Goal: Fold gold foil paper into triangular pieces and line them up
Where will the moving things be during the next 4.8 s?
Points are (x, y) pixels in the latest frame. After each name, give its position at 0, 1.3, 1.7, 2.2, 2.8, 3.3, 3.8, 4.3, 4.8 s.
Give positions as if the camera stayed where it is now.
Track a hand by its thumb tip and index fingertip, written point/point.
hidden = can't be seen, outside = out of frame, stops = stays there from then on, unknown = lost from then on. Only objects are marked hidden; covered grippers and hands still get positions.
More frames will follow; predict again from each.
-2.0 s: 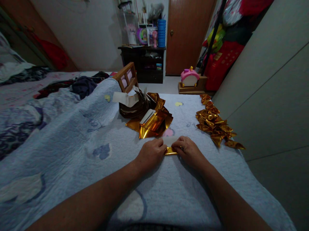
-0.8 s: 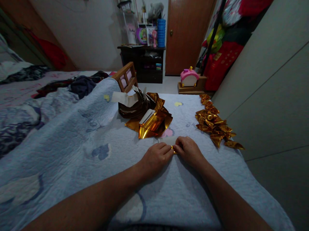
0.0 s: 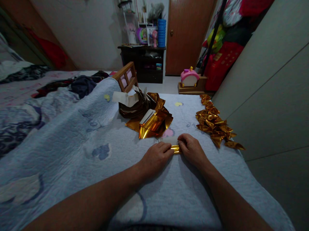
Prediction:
left hand: (171, 155)/(173, 153) (171, 154)/(174, 153) (171, 155)/(173, 153) (171, 155)/(174, 152) (172, 153)/(173, 152) (168, 151)/(169, 149) stops
right hand: (180, 142)/(178, 143) (179, 147)/(177, 149) (179, 145)/(174, 146) (179, 145)/(174, 143) (178, 144)/(175, 143) (177, 145)/(174, 147) (177, 145)/(173, 141) stops

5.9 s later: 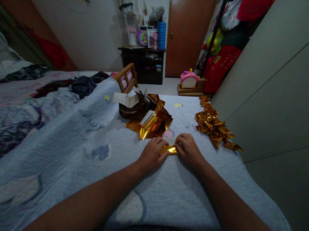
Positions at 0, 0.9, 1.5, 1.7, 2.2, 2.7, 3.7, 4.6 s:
gold foil paper sheet with white backing: (170, 148) (171, 147) (171, 148) (172, 148) (173, 148) (173, 148) (172, 140) (170, 140)
left hand: (168, 153)/(169, 148) (168, 153)/(171, 148) (166, 153)/(170, 148) (167, 153)/(171, 148) (167, 153)/(171, 150) (166, 153)/(172, 146) (166, 145)/(159, 128) (168, 142)/(169, 143)
right hand: (176, 145)/(175, 147) (176, 146)/(176, 149) (177, 148)/(177, 150) (176, 148)/(177, 150) (177, 148)/(178, 144) (175, 148)/(178, 145) (178, 144)/(184, 144) (175, 146)/(171, 144)

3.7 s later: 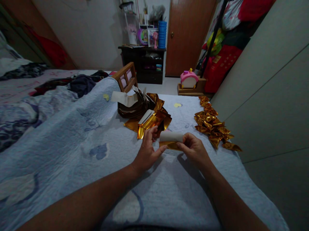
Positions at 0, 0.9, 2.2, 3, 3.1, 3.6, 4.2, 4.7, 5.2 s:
left hand: (165, 145)/(158, 128) (167, 142)/(168, 143) (169, 143)/(170, 140) (167, 142)/(169, 138) (168, 142)/(170, 139) (171, 148)/(167, 137) (168, 142)/(167, 138) (167, 142)/(166, 140) unknown
right hand: (177, 144)/(183, 144) (174, 145)/(170, 144) (172, 146)/(169, 145) (172, 147)/(170, 149) (172, 147)/(170, 149) (172, 145)/(168, 143) (172, 144)/(167, 141) (169, 143)/(168, 148) (170, 143)/(170, 149)

